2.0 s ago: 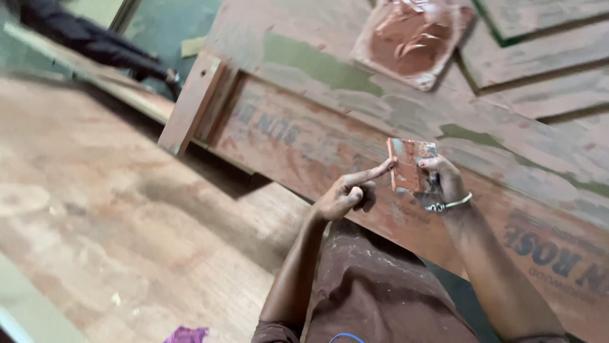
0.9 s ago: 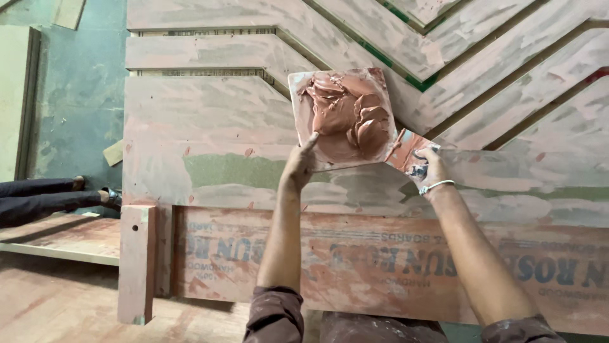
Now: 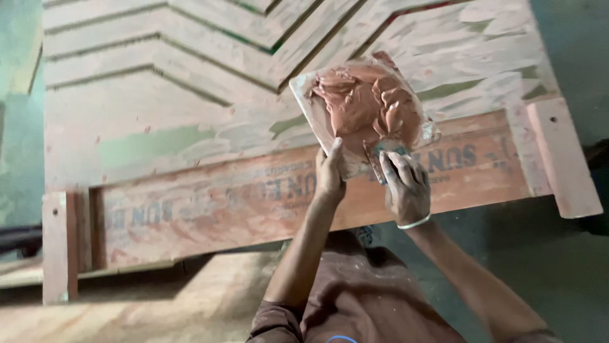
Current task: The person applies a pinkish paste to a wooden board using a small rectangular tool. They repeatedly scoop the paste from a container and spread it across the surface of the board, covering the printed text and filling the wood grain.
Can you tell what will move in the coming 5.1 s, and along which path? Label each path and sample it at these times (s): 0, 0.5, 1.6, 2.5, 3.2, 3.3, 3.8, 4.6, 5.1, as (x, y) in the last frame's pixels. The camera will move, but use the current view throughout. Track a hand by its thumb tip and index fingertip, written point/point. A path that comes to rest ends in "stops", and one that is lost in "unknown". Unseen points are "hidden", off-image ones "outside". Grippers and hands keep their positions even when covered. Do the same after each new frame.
square tray of pink paste: (362, 114) (473, 110) outside outside outside (599, 84) (452, 89) (462, 95) (460, 94)
small rectangular metal scraper: (385, 157) (533, 231) outside outside outside outside (503, 77) outside outside
left hand: (338, 142)/(342, 136) (424, 141)/(428, 135) outside outside outside (585, 121)/(592, 129) (482, 115)/(478, 111) (519, 82)/(498, 92) outside
right hand: (391, 177)/(386, 155) (564, 234)/(549, 233) outside outside outside outside (513, 75)/(504, 75) outside outside

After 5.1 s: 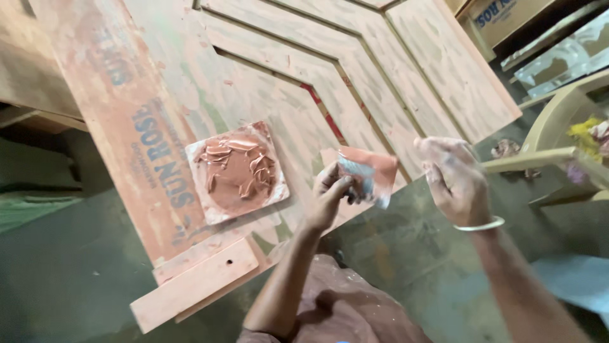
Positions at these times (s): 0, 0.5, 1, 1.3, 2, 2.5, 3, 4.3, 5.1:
small rectangular metal scraper: (366, 176) (357, 120) (354, 89) (350, 81) (347, 83) (345, 84) (359, 88) (376, 80) (386, 80)
left hand: (350, 174)/(356, 171) (342, 117)/(348, 108) (342, 95)/(346, 89) (340, 88)/(344, 85) (336, 92)/(339, 83) (336, 93)/(340, 85) (348, 94)/(352, 84) (365, 85)/(374, 72) (374, 85)/(382, 74)
right hand: (429, 165)/(422, 143) (399, 104)/(376, 98) (351, 48)/(342, 53) (349, 51)/(342, 55) (352, 52)/(344, 58) (350, 46)/(343, 53) (364, 60)/(353, 72) (376, 20)/(368, 25) (383, 19)/(374, 29)

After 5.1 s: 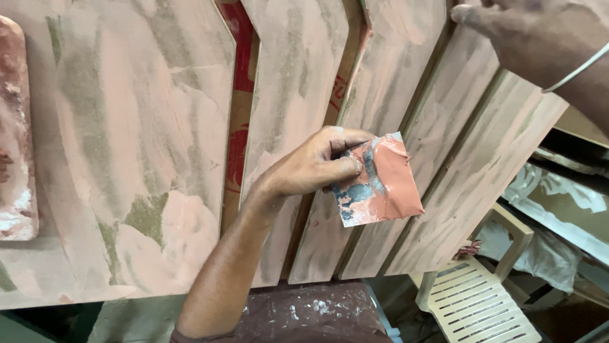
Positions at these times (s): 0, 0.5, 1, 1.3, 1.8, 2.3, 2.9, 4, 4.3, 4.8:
small rectangular metal scraper: (377, 181) (400, 220) (398, 258) (378, 308) outside outside outside outside outside hidden
left hand: (352, 167)/(385, 155) (388, 193)/(416, 194) (391, 236)/(410, 235) (373, 291)/(379, 285) outside outside/(466, 342) outside outside outside unknown
right hand: (502, 26)/(471, 18) (463, 221)/(441, 209) (451, 265)/(434, 261) (444, 297)/(434, 294) outside outside outside outside unknown

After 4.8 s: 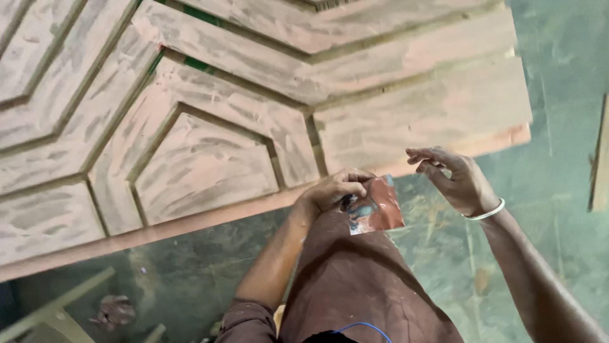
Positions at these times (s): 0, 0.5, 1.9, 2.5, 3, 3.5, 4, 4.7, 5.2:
small rectangular metal scraper: (374, 206) (452, 91) (412, 49) (398, 46) (390, 22) (396, 20) (397, 16) outside outside
left hand: (362, 192)/(375, 190) (435, 88)/(452, 78) (403, 67)/(390, 60) (393, 61)/(379, 58) (379, 36)/(372, 34) (387, 35)/(378, 32) (388, 31)/(381, 29) (389, 7)/(388, 7) outside
right hand: (426, 169)/(411, 150) (497, 48)/(478, 42) (336, 74)/(312, 71) (343, 55)/(319, 63) outside (337, 15)/(314, 19) (342, 10)/(317, 17) outside outside

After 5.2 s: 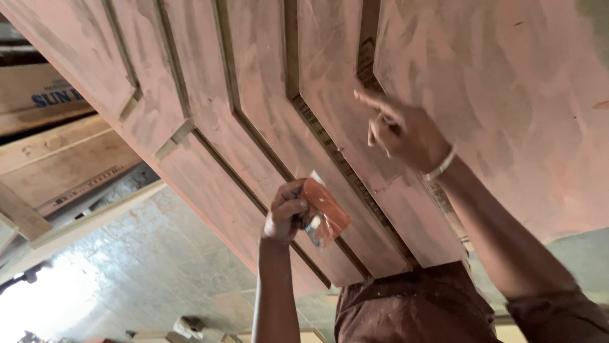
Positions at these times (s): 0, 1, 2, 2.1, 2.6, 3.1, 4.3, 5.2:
small rectangular metal scraper: (323, 210) outside outside outside (167, 327) (119, 338) outside outside
left hand: (300, 204)/(319, 193) outside outside outside (149, 326)/(160, 313) (96, 330)/(106, 320) outside outside
right hand: (373, 125)/(356, 97) outside outside outside outside outside outside outside

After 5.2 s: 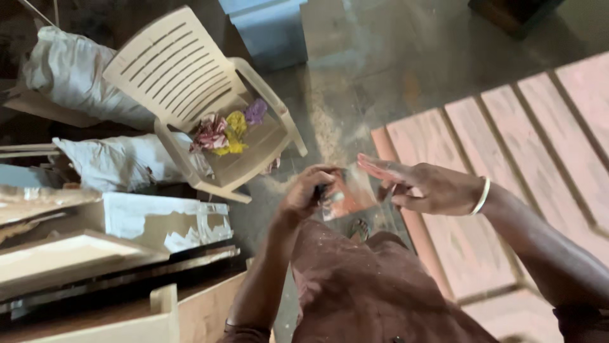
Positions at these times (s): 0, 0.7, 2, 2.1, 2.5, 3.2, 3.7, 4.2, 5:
small rectangular metal scraper: (347, 192) (384, 75) outside outside outside outside (519, 44) (322, 160) outside
left hand: (329, 177)/(341, 170) (386, 49)/(400, 55) outside outside outside outside (545, 50)/(521, 67) (339, 159)/(334, 157) outside
right hand: (395, 209)/(366, 163) (399, 83)/(423, 30) outside (524, 6)/outside outside outside (509, 23)/(523, 64) (315, 132)/(326, 140) outside

